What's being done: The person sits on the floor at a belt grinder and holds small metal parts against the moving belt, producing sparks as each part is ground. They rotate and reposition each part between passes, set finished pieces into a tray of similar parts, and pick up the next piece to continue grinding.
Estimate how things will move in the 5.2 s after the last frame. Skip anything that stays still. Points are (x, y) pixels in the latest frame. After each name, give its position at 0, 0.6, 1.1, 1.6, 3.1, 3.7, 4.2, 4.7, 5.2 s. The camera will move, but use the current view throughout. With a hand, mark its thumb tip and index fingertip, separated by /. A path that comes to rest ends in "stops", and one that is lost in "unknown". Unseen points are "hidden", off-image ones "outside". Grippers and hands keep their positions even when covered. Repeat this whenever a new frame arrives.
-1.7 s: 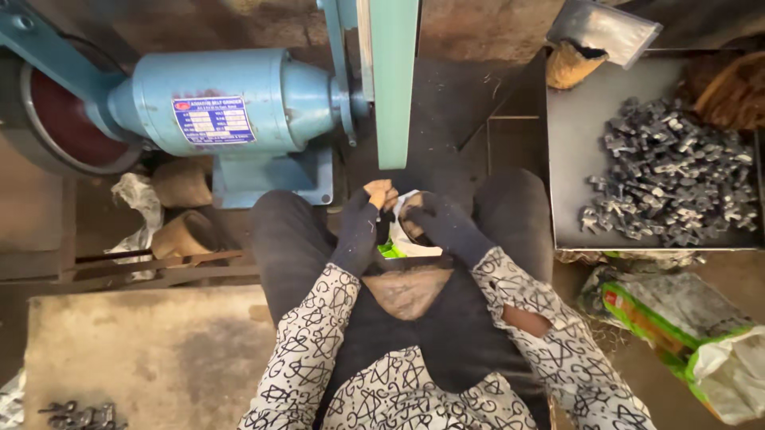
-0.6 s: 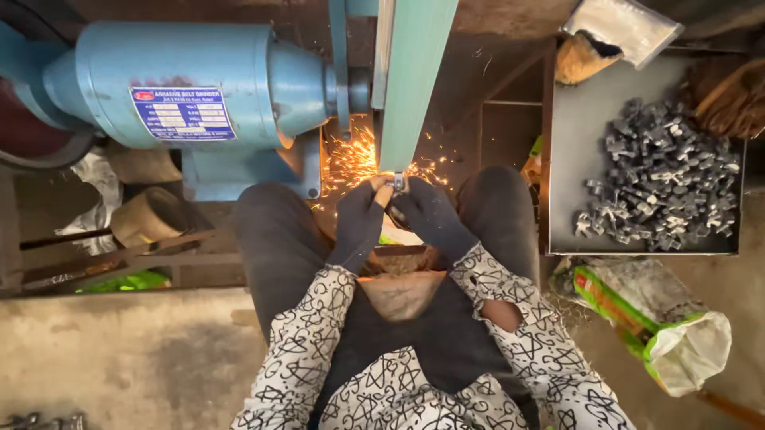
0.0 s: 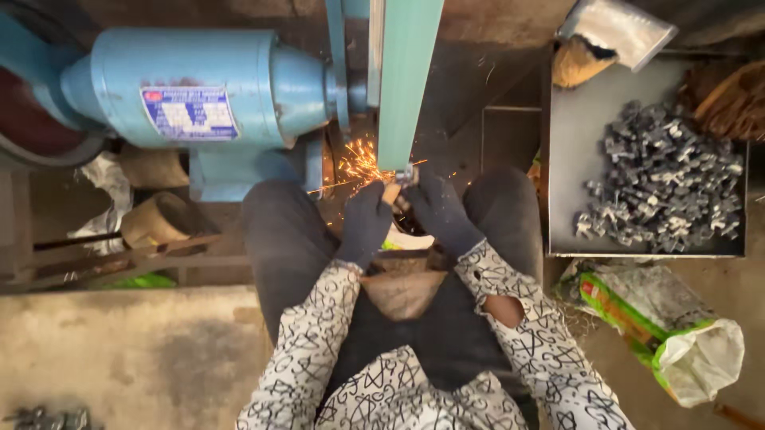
small metal part: (585, 225) (585, 225) (585, 225) (585, 225) hidden hidden (393, 180) (396, 183) (406, 178)
left hand: (388, 195)/(390, 189) (385, 180)/(391, 181) (399, 184)/(398, 177) (390, 195)/(388, 182) (426, 235)/(419, 223) (379, 190)/(389, 183) (382, 183)/(386, 184) (388, 191)/(389, 181) (390, 194)/(386, 186)
right hand: (408, 189)/(406, 183) (404, 184)/(397, 187) (418, 189)/(410, 185) (407, 201)/(403, 195) (564, 173)/(573, 163) (395, 216)/(387, 217) (391, 196)/(389, 204) (397, 198)/(396, 188) (406, 187)/(404, 186)

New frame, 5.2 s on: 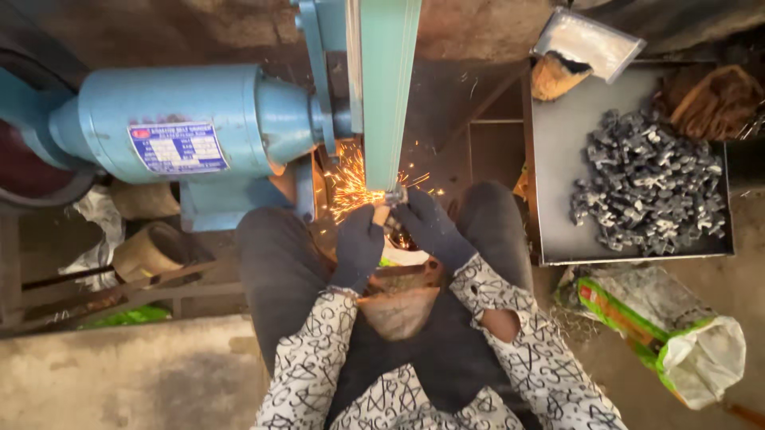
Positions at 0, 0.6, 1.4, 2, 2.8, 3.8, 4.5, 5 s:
small metal part: (396, 197) (396, 206) (403, 215) (393, 196) hidden hidden hidden hidden
small metal part: hidden hidden hidden hidden hidden (371, 228) (385, 201) (395, 195)
left hand: (381, 214)/(376, 206) (378, 204)/(376, 196) (386, 207)/(393, 209) (379, 201)/(383, 203) (414, 268)/(404, 264) (367, 213)/(376, 206) (373, 202)/(378, 211) (380, 208)/(383, 207)
right hand: (396, 206)/(395, 205) (395, 206)/(387, 212) (411, 218)/(409, 200) (396, 197)/(391, 198) (552, 198)/(580, 187) (378, 244)/(377, 240) (379, 224)/(379, 223) (394, 208)/(389, 211)

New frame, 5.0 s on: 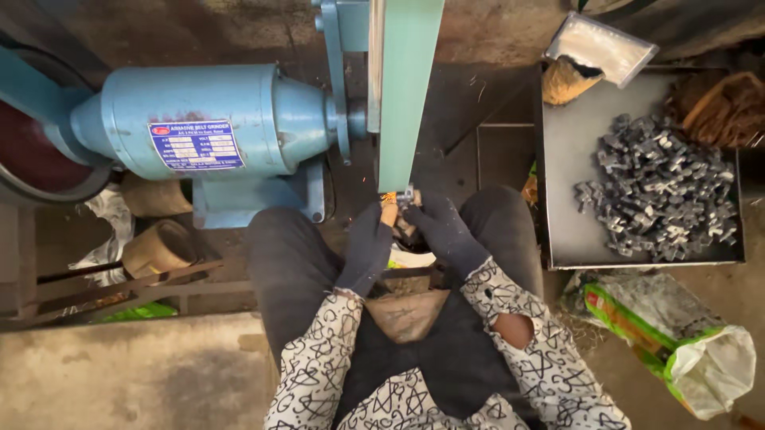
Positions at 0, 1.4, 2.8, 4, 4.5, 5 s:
small metal part: (405, 196) (414, 200) (424, 199) hidden hidden hidden
small metal part: (586, 195) (586, 195) (586, 195) (394, 231) (395, 200) (406, 200)
right hand: (404, 209)/(399, 212) (420, 212)/(416, 208) (435, 214)/(443, 196) (382, 245)/(380, 250) (393, 218)/(394, 219) (408, 213)/(403, 207)

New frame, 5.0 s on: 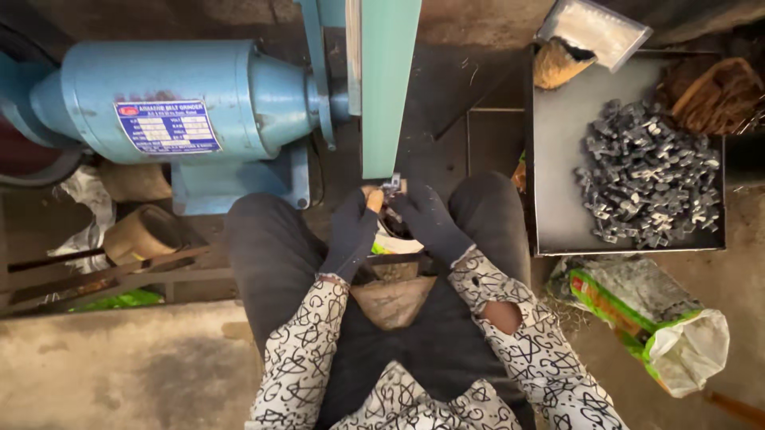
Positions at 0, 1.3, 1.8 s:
small metal part: (392, 185) (398, 184) (395, 200)
right hand: (394, 199)/(390, 193) (407, 191)/(401, 191) (405, 213)/(412, 190)

